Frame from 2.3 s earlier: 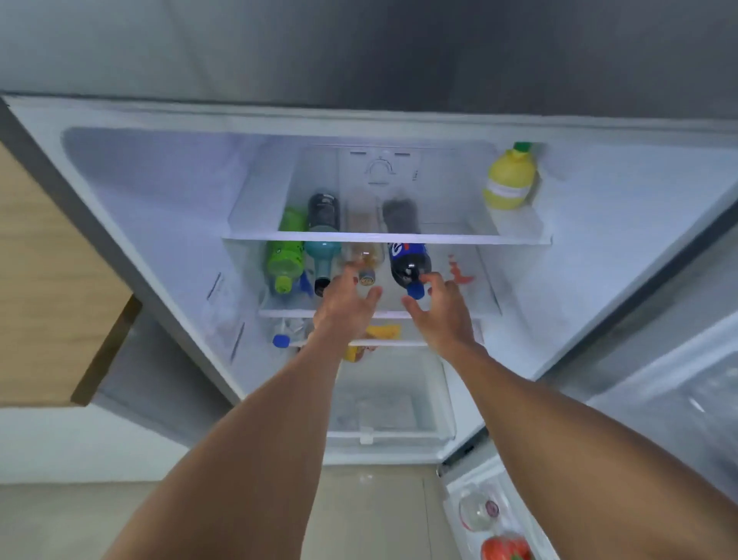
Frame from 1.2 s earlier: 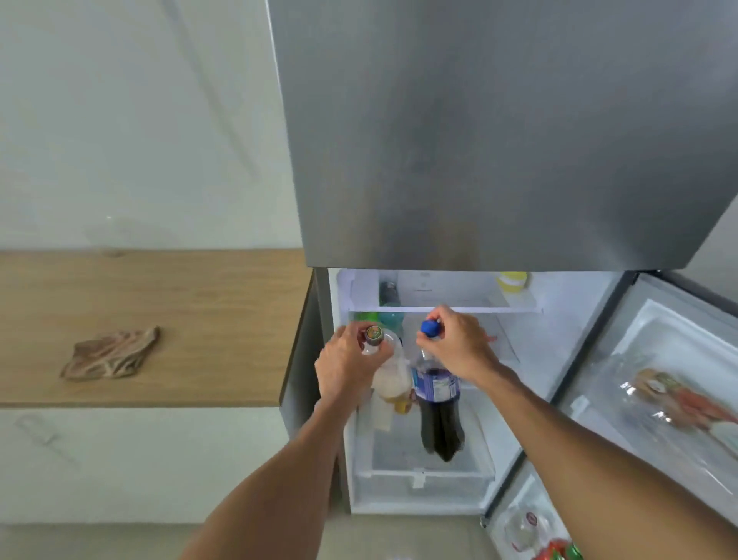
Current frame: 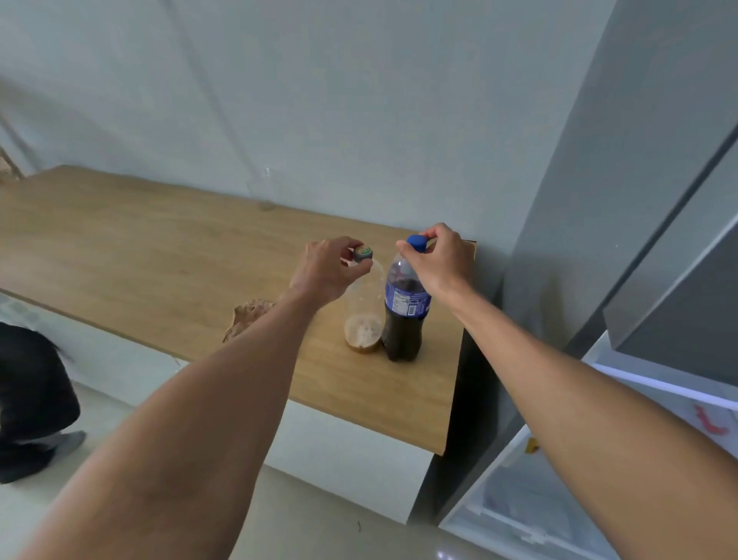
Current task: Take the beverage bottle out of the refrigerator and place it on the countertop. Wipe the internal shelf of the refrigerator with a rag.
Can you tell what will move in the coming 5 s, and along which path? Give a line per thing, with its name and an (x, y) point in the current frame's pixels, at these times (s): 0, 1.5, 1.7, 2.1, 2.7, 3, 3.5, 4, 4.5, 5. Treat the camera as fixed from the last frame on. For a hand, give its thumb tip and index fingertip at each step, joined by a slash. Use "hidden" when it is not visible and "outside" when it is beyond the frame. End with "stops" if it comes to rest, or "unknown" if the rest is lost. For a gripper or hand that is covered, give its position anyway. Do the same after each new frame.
clear, nearly empty bottle with grey cap: (364, 304) (361, 287) stops
green tea bottle: (543, 361) (543, 361) (543, 361) (559, 377) (569, 501) (471, 494) (354, 366) (356, 336) (351, 326) (351, 326)
blue syrup bottle with black label: (566, 347) (566, 347) (566, 347) (587, 364) (642, 494) (545, 509) (417, 375) (402, 342) (393, 347) (386, 332)
left hand: (369, 262)/(362, 247) (573, 413)/(554, 387) (563, 386)/(544, 377) (584, 412)/(567, 399) (598, 481)/(573, 456) (511, 487)/(482, 445) (364, 339)/(351, 313) (362, 308)/(355, 285) (325, 312)/(319, 267) (228, 328)/(225, 312)
right hand: (400, 241)/(419, 241) (594, 407)/(607, 400) (571, 398)/(586, 393) (621, 420)/(635, 407) (689, 469)/(702, 442) (613, 494)/(628, 449) (415, 329)/(434, 304) (390, 284)/(407, 265) (371, 278)/(392, 255) (262, 321)/(271, 313)

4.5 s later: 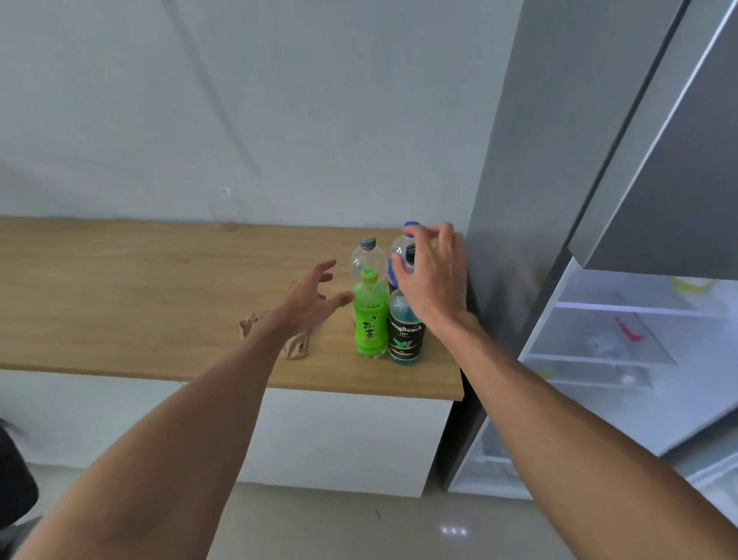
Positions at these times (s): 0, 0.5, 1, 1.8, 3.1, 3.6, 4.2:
brown rag: (280, 338) (280, 338) (278, 340) (317, 381) (586, 340) (600, 320) (611, 323)
left hand: (353, 295)/(335, 260) (248, 336)/(236, 325) (260, 343)/(260, 326) (305, 386)/(303, 365) (573, 335)/(559, 319) (569, 340)/(554, 317) (565, 336)/(555, 318)
right hand: (395, 255)/(408, 235) (281, 322)/(285, 316) (282, 338)/(284, 325) (352, 382)/(348, 366) (619, 343)/(617, 334) (596, 324)/(600, 311) (602, 326)/(612, 317)

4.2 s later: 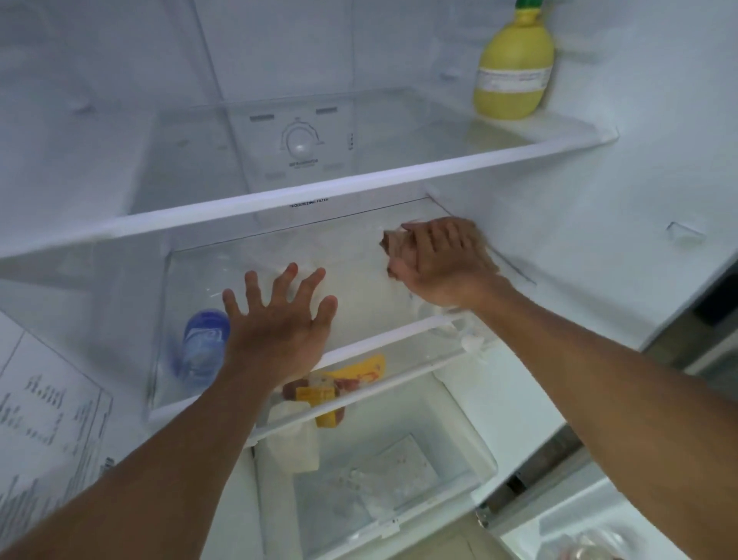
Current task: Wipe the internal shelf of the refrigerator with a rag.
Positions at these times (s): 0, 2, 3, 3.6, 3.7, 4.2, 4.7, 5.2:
brown rag: (427, 245) (352, 263) (308, 251) (365, 293) (434, 299) (320, 244) (336, 250) (366, 237)
left hand: (329, 299)/(317, 266) (289, 294)/(263, 280) (259, 288)/(256, 265) (276, 287)/(259, 264) (278, 289)/(259, 265) (273, 288)/(257, 264) stops
right hand: (400, 252)/(419, 231) (327, 252)/(334, 255) (277, 247)/(296, 235) (348, 296)/(352, 274) (424, 307)/(411, 288) (300, 250)/(293, 236) (319, 251)/(329, 239) (333, 226)/(359, 229)

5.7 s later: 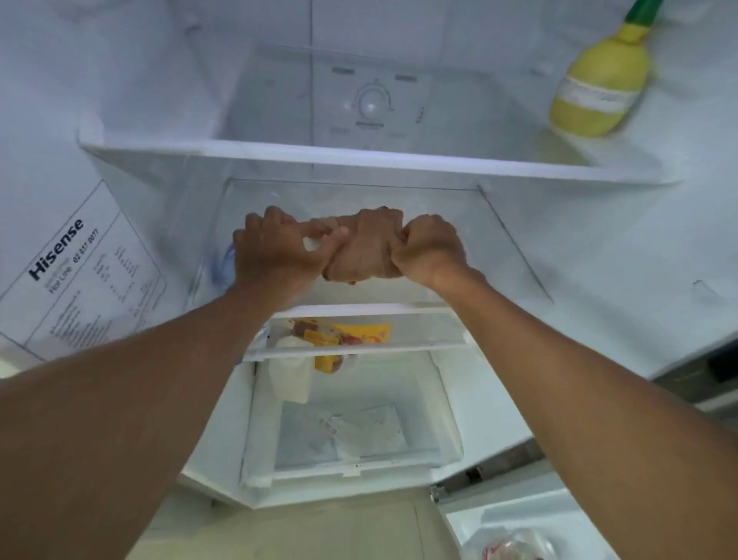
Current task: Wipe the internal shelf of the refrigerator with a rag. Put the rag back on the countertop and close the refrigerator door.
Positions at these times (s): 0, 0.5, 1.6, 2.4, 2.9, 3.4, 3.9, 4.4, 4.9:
brown rag: (363, 244) (358, 266) hidden outside stops
lower refrigerator door: (530, 520) (530, 520) (530, 520) (530, 520) (530, 520) (530, 520) (530, 520) outside outside
left hand: (345, 228)/(301, 234) (333, 243)/(288, 223) unknown
right hand: (397, 235)/(408, 244) (392, 248)/(414, 212) unknown

